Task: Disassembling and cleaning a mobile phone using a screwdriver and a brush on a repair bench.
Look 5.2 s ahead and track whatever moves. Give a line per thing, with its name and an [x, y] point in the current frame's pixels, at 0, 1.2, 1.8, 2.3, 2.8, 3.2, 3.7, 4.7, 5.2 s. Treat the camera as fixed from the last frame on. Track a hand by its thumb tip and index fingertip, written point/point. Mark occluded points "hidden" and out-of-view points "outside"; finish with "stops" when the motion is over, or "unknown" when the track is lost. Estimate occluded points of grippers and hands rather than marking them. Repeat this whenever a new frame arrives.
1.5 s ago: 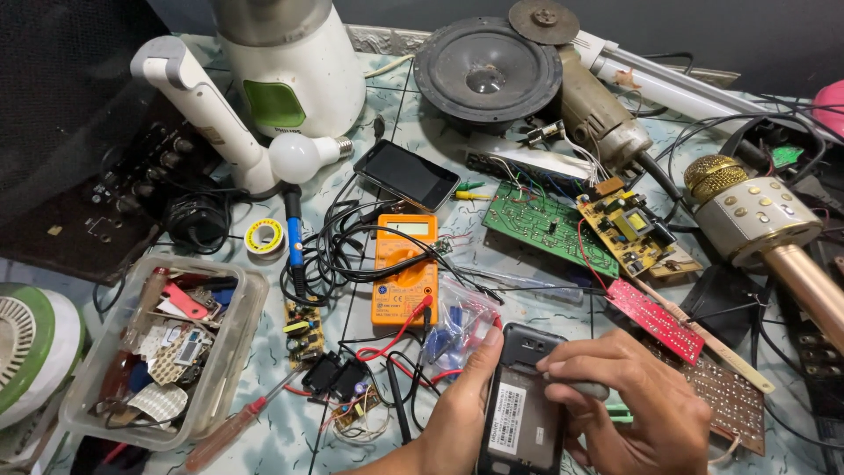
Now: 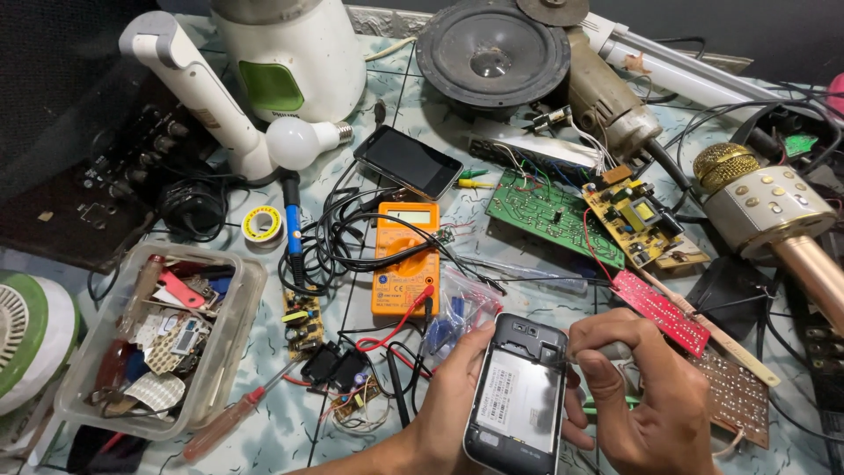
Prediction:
small gray-handled screwdriver: [600, 354] [583, 348] [577, 353] [577, 353] [580, 350] [586, 353] [594, 351] [591, 360] [588, 358]
left hand: [495, 320]/[581, 376] [489, 316]/[577, 393] [488, 315]/[578, 371] [485, 316]/[577, 390] [485, 315]/[572, 376] [484, 315]/[572, 367] [487, 318]/[567, 394] [479, 315]/[559, 377] [475, 317]/[549, 328]
right hand: [594, 356]/[586, 354] [573, 347]/[569, 342] [568, 348]/[562, 344] [566, 349]/[562, 346] [572, 348]/[563, 342] [575, 349]/[566, 343] [581, 347]/[574, 345] [575, 351]/[572, 352] [574, 349]/[567, 352]

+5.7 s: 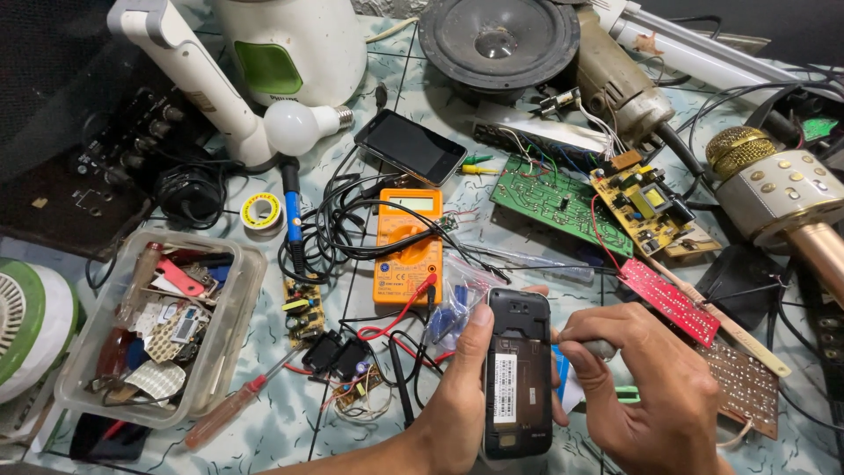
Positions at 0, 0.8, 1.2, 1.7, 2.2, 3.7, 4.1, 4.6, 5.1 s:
small gray-handled screwdriver: [588, 348] [592, 350] [583, 391] [565, 417] [560, 410] [582, 374] [581, 374] [579, 375] [561, 411]
left hand: [479, 308]/[547, 297] [493, 322]/[547, 292] [481, 304]/[565, 332] [476, 304]/[572, 335] [475, 299]/[572, 333] [495, 316]/[552, 280] [498, 317]/[556, 285] [499, 316]/[559, 295] [489, 311]/[557, 294]
right hand: [574, 342]/[567, 337] [572, 343]/[570, 346] [560, 395]/[553, 387] [539, 425]/[528, 407] [532, 418]/[527, 398] [555, 372]/[555, 350] [555, 369]/[556, 350] [544, 383]/[557, 358] [509, 410]/[551, 381]

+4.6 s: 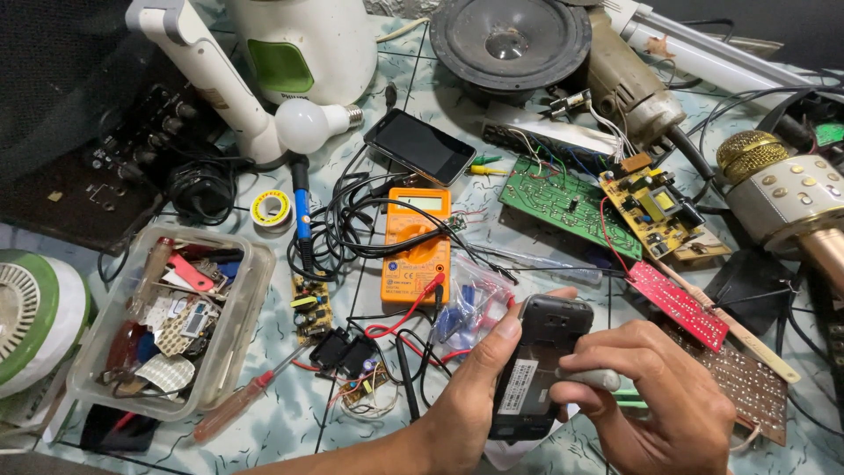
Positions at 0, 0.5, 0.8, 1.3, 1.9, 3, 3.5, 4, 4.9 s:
black smartphone with back cover removed: [539, 368] [535, 363] [534, 363] [520, 352] [500, 339] [496, 334] [522, 352] [535, 365] [539, 367]
small gray-handled screwdriver: [588, 377] [569, 414] [575, 415] [598, 373] [589, 358] [582, 333] [635, 323] [651, 333] [653, 348]
left hand: [508, 317]/[568, 298] [498, 312]/[566, 296] [495, 313]/[567, 300] [565, 349]/[575, 316] [559, 334]/[554, 295] [552, 325]/[545, 290] [481, 285]/[572, 355] [491, 296]/[585, 370] [495, 312]/[584, 354]
right hand: [554, 385]/[566, 361] [518, 411]/[560, 383] [520, 408]/[559, 386] [563, 363]/[582, 346] [698, 365]/[632, 348] [610, 335]/[590, 323] [662, 317]/[655, 313] [682, 338]/[685, 329] [662, 352]/[692, 341]

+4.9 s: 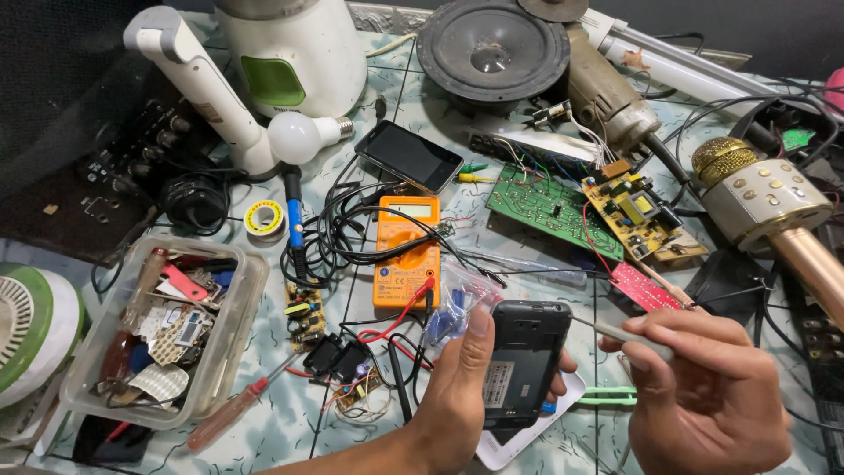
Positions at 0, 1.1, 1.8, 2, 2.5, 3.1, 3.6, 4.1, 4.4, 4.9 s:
black smartphone with back cover removed: [522, 363] [522, 363] [486, 331] [481, 325] [488, 330] [504, 349] [505, 364] [513, 369] [519, 378] [506, 359]
small gray-handled screwdriver: [624, 338] [617, 347] [587, 295] [586, 294] [557, 328] [560, 333] [560, 333] [560, 333] hidden hidden
thin black precision screwdriver: hidden hidden hidden hidden outside outside outside [611, 474] outside [616, 278]
left hand: [479, 310]/[566, 350] [477, 310]/[564, 349] [434, 284]/[528, 310] [427, 276]/[517, 293] [438, 276]/[535, 319] [462, 292]/[551, 344] [466, 301]/[555, 354] [475, 306]/[560, 359] [476, 312]/[564, 366] [464, 300]/[551, 348]
right hand: [637, 345]/[665, 334] [606, 351]/[655, 353] [599, 303]/[617, 289] [574, 300]/[581, 288] [552, 322]/[573, 309] outside/[642, 468] outside outside outside [665, 286]/[646, 269]

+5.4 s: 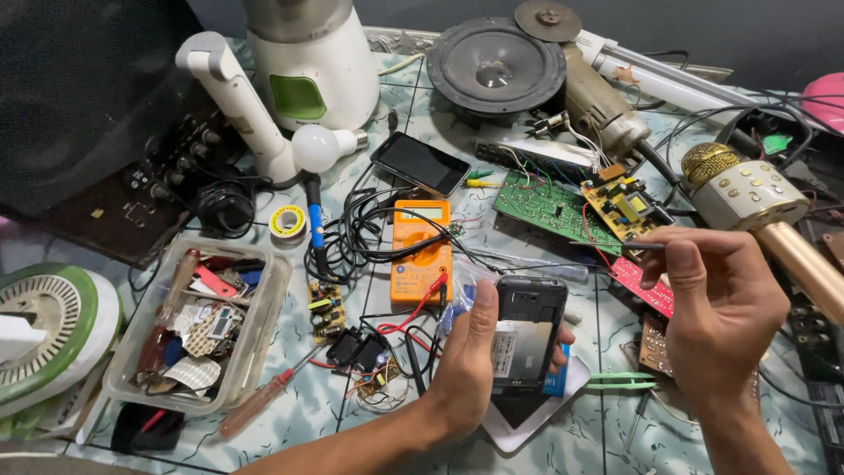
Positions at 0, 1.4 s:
thin black precision screwdriver: [638, 245] [606, 336]
right hand: [676, 235]/[665, 241] [644, 347]/[629, 369]

